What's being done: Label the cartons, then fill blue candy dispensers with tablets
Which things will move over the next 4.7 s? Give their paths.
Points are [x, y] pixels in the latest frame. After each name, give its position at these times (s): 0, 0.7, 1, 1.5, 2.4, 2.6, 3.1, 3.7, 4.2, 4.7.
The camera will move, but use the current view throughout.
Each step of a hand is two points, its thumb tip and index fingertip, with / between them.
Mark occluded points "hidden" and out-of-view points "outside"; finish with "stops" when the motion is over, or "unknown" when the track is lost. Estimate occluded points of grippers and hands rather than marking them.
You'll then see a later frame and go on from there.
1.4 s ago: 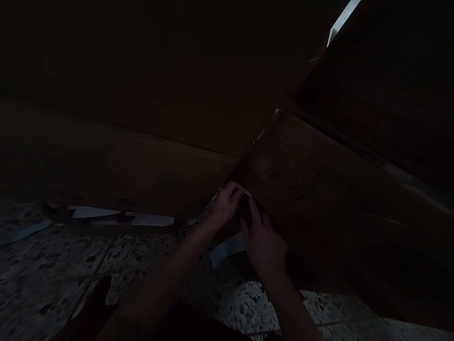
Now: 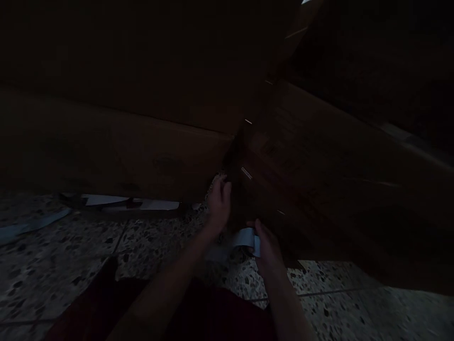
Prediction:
roll of labels on light blue backing: [247, 241] [247, 235] [248, 235] [248, 234] [242, 237] [241, 240] [225, 236] [223, 236] [225, 235] [226, 234]
small white printed label: hidden hidden hidden [244, 222] [240, 217] [234, 220] [232, 212] hidden hidden hidden
right hand: [257, 216]/[248, 222] [249, 222]/[247, 224] [250, 222]/[249, 222] [248, 223]/[248, 223] [251, 217]/[243, 213] [245, 220]/[237, 216] [234, 225]/[235, 216] [232, 221]/[234, 211] stops

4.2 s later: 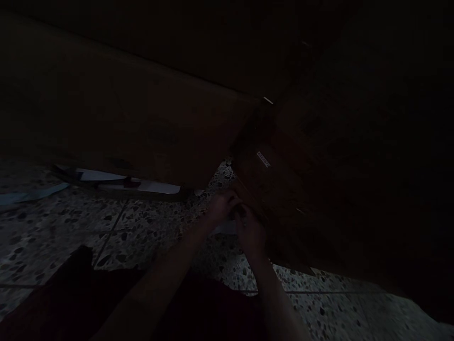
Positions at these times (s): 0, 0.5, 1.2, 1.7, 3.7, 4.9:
roll of labels on light blue backing: [227, 228] [228, 227] [245, 235] [246, 232] [224, 230] [226, 229]
left hand: [241, 197]/[238, 201] [236, 192]/[231, 186] [238, 218]/[236, 221] [236, 216]/[237, 217] [220, 209]/[225, 209] unknown
right hand: [238, 213]/[241, 204] [239, 213]/[241, 204] [250, 217]/[247, 222] [245, 220]/[243, 220] [225, 223]/[230, 218] [226, 219]/[234, 209]

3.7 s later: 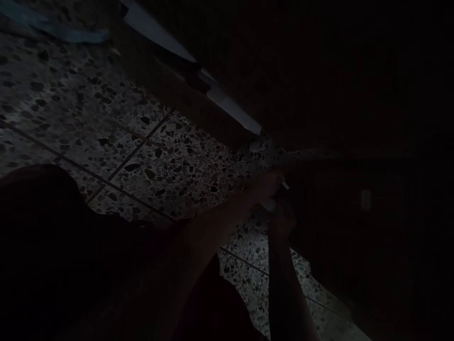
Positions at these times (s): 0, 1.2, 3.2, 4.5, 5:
roll of labels on light blue backing: [269, 205] [273, 205] [268, 273] [323, 295] [354, 319]
right hand: [281, 200]/[282, 196] [284, 197]/[295, 190] [274, 257]/[272, 247] [378, 292]/[325, 267] [437, 328]/[349, 274]

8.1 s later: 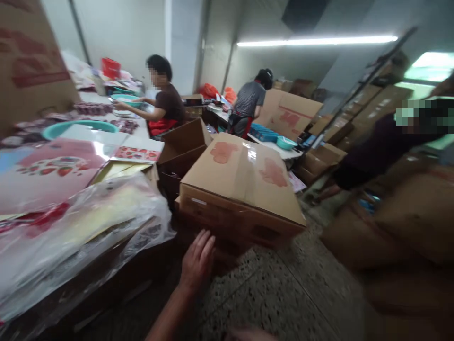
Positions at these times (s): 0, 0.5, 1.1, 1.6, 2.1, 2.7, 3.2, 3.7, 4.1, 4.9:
roll of labels on light blue backing: hidden hidden outside [169, 268] [166, 279] [127, 325] outside outside outside outside
left hand: [208, 250]/[213, 237] [256, 329]/[249, 287] unknown

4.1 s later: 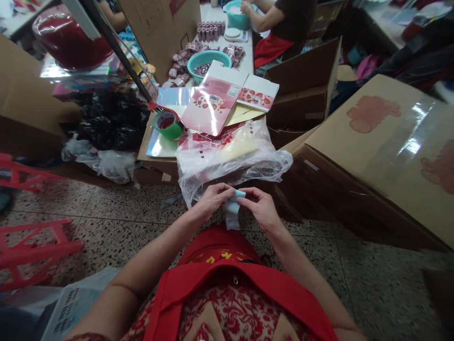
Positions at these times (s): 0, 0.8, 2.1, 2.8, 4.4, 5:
roll of labels on light blue backing: [236, 200] [229, 198] [229, 202] [231, 193] [230, 131] [241, 173]
translucent plastic bag with sheets: [229, 159] [229, 159] [229, 159] [229, 159] [230, 143] [230, 148]
left hand: [237, 190]/[235, 193] [235, 198]/[232, 190] [231, 206]/[231, 198] [220, 197]/[223, 185] [215, 140]/[215, 143] [224, 136]/[222, 138]
right hand: [237, 198]/[238, 191] [236, 193]/[235, 194] [233, 202]/[232, 193] [229, 194]/[231, 194] [225, 122]/[228, 119] [243, 170]/[243, 169]

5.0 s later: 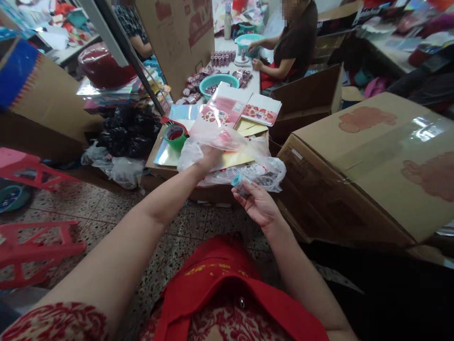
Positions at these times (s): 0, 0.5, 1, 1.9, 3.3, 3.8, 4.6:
roll of labels on light blue backing: [240, 184] [233, 215] [196, 235] [195, 248] [195, 249] [198, 245] [204, 238]
thin rubber band: hidden [218, 193] [194, 234] hidden [196, 250] [199, 247] [195, 243]
left hand: [227, 148]/[226, 149] [217, 194]/[216, 195] [200, 241]/[203, 230] [194, 252]/[193, 248] [194, 254]/[197, 250] [198, 250]/[198, 246] [191, 238]/[193, 244]
right hand: [242, 180]/[241, 180] [234, 214]/[234, 207] [195, 232]/[201, 232] [189, 252]/[194, 247] [192, 249]/[194, 247] [196, 245]/[201, 244] [206, 240]/[209, 236]

